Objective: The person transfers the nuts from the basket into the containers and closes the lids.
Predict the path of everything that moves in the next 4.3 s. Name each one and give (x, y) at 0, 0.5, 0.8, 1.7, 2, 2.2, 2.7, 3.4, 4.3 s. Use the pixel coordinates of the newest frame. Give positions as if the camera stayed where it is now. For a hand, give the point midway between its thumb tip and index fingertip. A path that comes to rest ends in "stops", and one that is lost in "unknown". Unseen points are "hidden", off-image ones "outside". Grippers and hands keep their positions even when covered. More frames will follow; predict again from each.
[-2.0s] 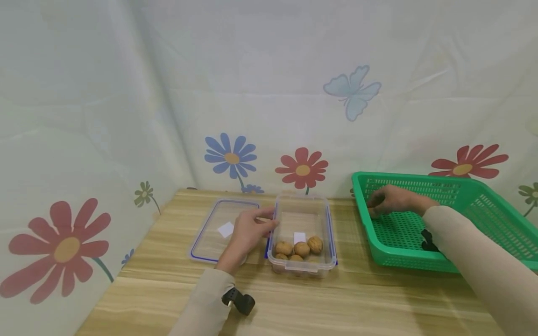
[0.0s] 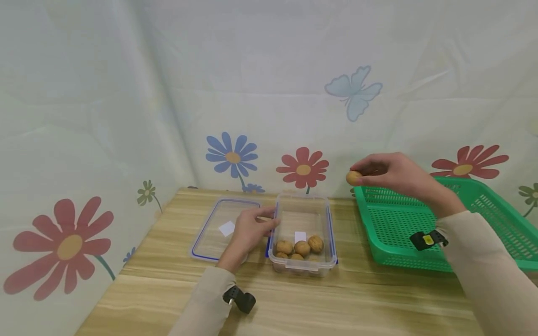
walnut: (354, 177) (328, 189) (315, 196) (292, 221) (288, 227) (287, 231) (286, 235) stops
left hand: (272, 213) (272, 214) (272, 214) (272, 213) (272, 213) (272, 213) (272, 213) (265, 206) (231, 190)
right hand: (346, 177) (321, 188) (308, 196) (284, 219) (281, 225) (279, 229) (278, 231) (277, 213) (244, 205)

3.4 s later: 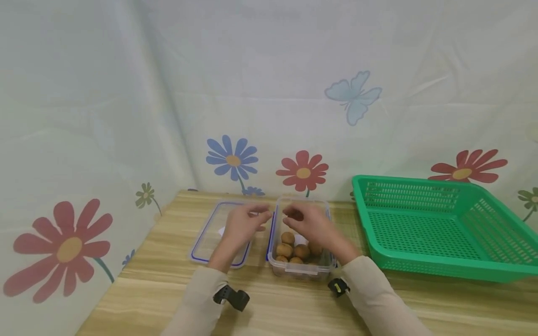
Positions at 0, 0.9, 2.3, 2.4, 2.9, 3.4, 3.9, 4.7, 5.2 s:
clear lid with blue rim: (221, 232) (221, 232) (226, 233) (226, 233) (221, 232) (215, 224) (234, 210) (279, 199) (295, 198)
left hand: (265, 208) (231, 192) (204, 222) (202, 223) (194, 226) (188, 217) (206, 205) (246, 194) (260, 191)
right hand: (277, 216) (244, 207) (239, 232) (240, 233) (241, 235) (236, 227) (256, 210) (306, 199) (320, 197)

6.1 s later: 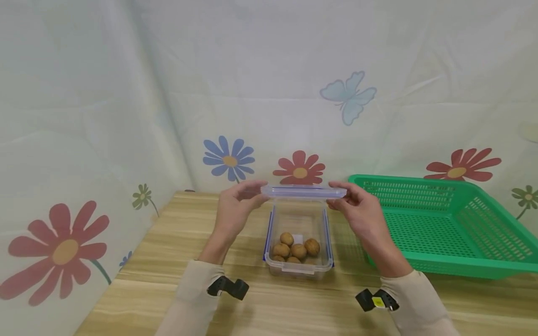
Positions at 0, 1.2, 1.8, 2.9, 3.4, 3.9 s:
clear lid with blue rim: (303, 192) (301, 191) (301, 200) (299, 218) (298, 224) (298, 228)
left hand: (261, 190) (264, 187) (265, 185) (271, 203) (272, 210) (272, 214)
right hand: (323, 191) (325, 188) (326, 184) (319, 204) (316, 210) (315, 214)

